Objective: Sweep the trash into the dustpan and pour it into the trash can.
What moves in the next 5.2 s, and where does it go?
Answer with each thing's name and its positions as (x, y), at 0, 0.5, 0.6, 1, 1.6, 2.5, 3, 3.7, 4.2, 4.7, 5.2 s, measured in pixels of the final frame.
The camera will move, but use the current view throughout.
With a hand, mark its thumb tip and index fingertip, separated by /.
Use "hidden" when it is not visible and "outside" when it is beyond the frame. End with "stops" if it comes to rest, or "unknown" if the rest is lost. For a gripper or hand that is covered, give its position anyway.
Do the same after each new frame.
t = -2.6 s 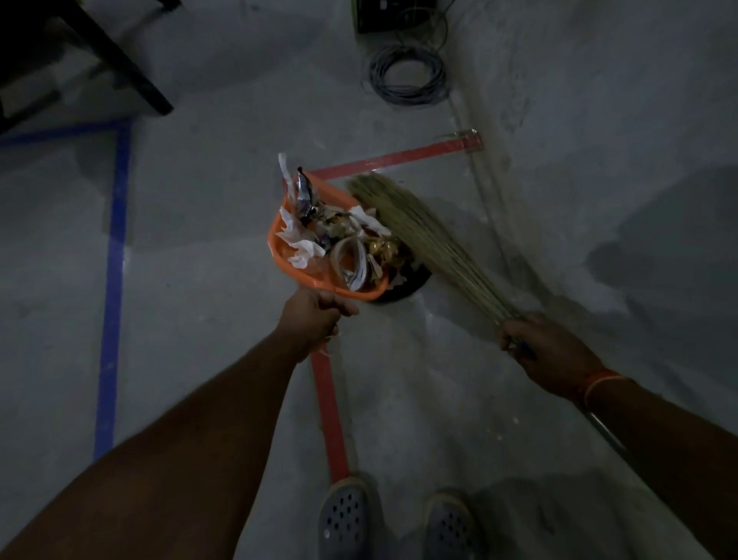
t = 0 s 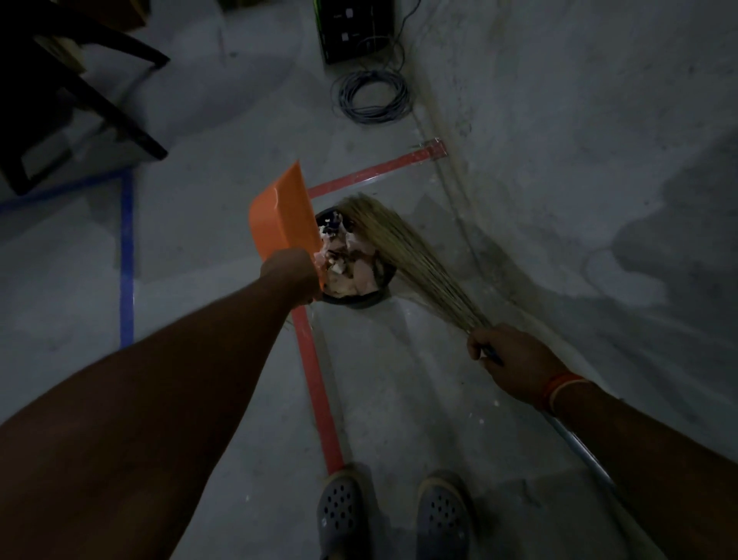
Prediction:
orange plastic dustpan: hidden hidden hidden (275, 222) (204, 234) (116, 266) (106, 302) (121, 325) (164, 345) (171, 377) (212, 379)
grass broom with blue and grey handle: (482, 335) (489, 328) (489, 327) (475, 331) (406, 296) (226, 288) (231, 318) (244, 330) (295, 350) (316, 374) (327, 368)
twisted white paper strip: hidden hidden hidden hidden hidden (207, 228) (219, 248) (182, 269) (214, 293) (205, 325) (229, 329)
right hand: (485, 363)/(477, 359) (491, 357)/(481, 353) (489, 358)/(479, 353) (476, 360)/(468, 355) (415, 322)/(402, 319) (226, 286)/(210, 284) (230, 321)/(217, 316) (238, 333)/(231, 334) (293, 357)/(287, 359) (317, 387)/(310, 386) (334, 380)/(323, 378)

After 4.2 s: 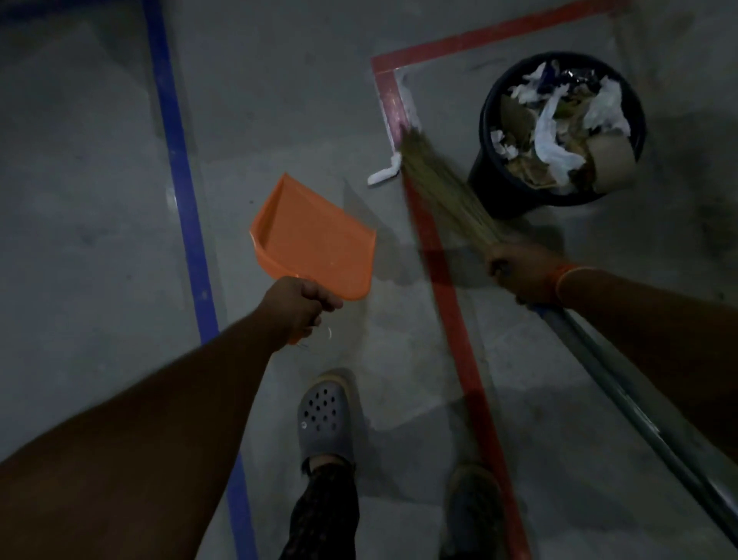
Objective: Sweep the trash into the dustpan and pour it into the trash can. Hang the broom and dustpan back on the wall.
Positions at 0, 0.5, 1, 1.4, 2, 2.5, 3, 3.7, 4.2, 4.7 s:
orange plastic dustpan: (314, 244) (317, 290) (337, 294) (342, 284) (415, 207) (595, 39) (602, 28) hidden hidden hidden
grass broom with blue and grey handle: (507, 263) (539, 298) (487, 289) (509, 309) (670, 315) outside outside hidden hidden hidden
twisted white paper strip: (386, 172) (373, 219) (359, 231) (369, 269) (475, 191) hidden hidden hidden hidden hidden
left hand: (307, 314)/(333, 311) (302, 358)/(324, 356) (308, 355)/(324, 355) (318, 346)/(333, 346) (377, 310)/(404, 313) (548, 147)/(567, 165) (551, 172)/(585, 182) unknown
right hand: (502, 274)/(493, 275) (536, 316)/(532, 313) (494, 304)/(484, 301) (511, 324)/(511, 326) (660, 342)/(663, 339) outside outside unknown

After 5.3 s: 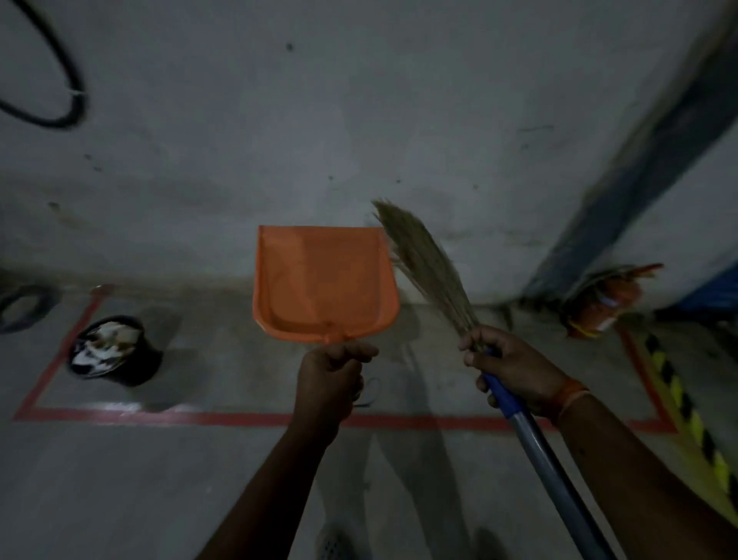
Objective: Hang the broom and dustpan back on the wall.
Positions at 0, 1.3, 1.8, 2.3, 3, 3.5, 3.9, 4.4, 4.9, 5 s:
orange plastic dustpan: (325, 285) outside outside outside outside outside outside outside outside outside
grass broom with blue and grey handle: (484, 352) outside outside outside outside outside outside outside outside outside
left hand: (349, 370)/(371, 359) outside outside outside unknown
right hand: (466, 357)/(465, 355) outside outside outside outside outside outside outside outside outside

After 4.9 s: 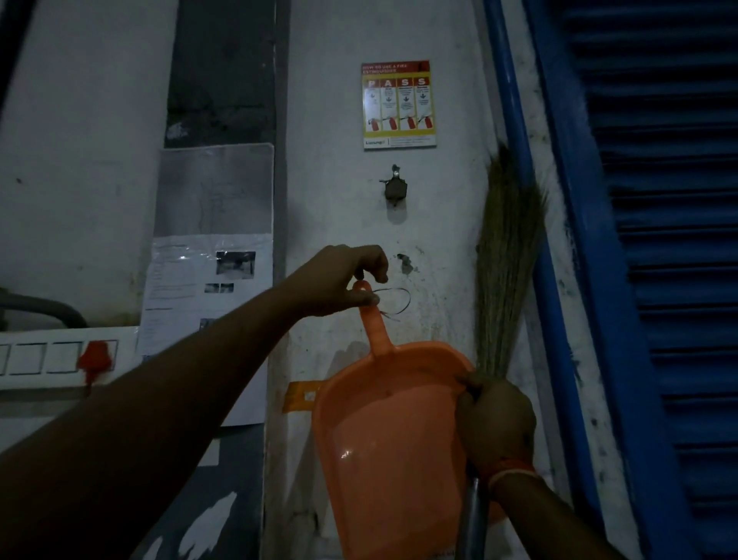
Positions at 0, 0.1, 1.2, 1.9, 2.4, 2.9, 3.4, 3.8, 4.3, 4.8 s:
orange plastic dustpan: (397, 445) (395, 443) (372, 342) (388, 338) (394, 346) (392, 342) (407, 338) stops
grass broom with blue and grey handle: (487, 393) (487, 392) (462, 325) (473, 307) (480, 322) (479, 325) (484, 328) (503, 335) (549, 319) (698, 392)
left hand: (378, 300)/(382, 277) (372, 297)/(377, 290) (392, 179)/(406, 159) (382, 191)/(387, 174) (395, 202)/(392, 186) (387, 211)/(386, 192) (409, 323)/(414, 313) (492, 445)/(494, 435) (518, 470)/(543, 454) outside
right hand: (472, 390)/(461, 370) (471, 390)/(461, 370) (451, 320)/(446, 300) (461, 304)/(454, 286) (463, 322)/(454, 303) (460, 324)/(453, 302) (463, 315)/(452, 294) (488, 301)/(474, 285) (534, 291)/(518, 255) outside

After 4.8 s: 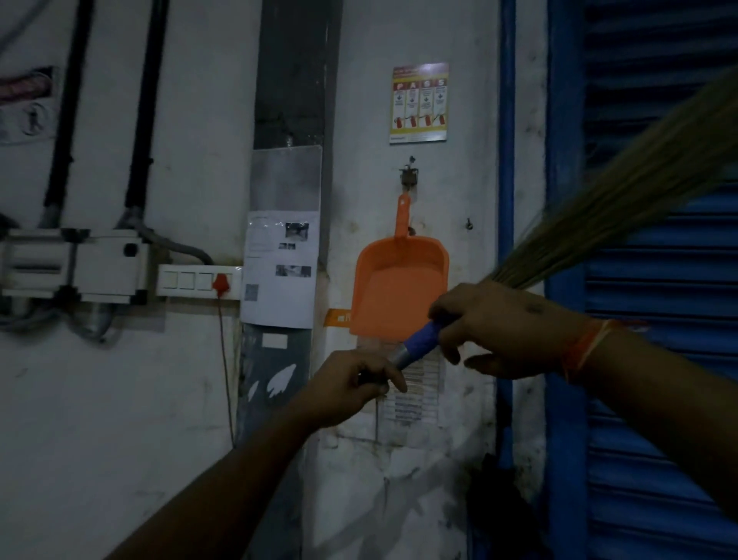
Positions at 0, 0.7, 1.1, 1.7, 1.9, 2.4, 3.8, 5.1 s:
grass broom with blue and grey handle: (467, 309) (447, 360) (460, 390) (454, 436) (436, 457) (408, 393) (403, 294) (406, 286)
left hand: (385, 386)/(403, 381) (355, 365)/(373, 368) (365, 348)/(368, 335) (385, 325)/(394, 308) (402, 334)/(415, 321) (402, 367)/(421, 363) (409, 261)/(417, 260) (412, 243)/(418, 240)
right hand: (468, 364)/(452, 357) (422, 378)/(405, 376) (439, 400)/(422, 395) (444, 455)/(430, 447) (473, 379)/(457, 375) (407, 278)/(398, 274) (416, 167)/(414, 160) (417, 171)/(419, 162)

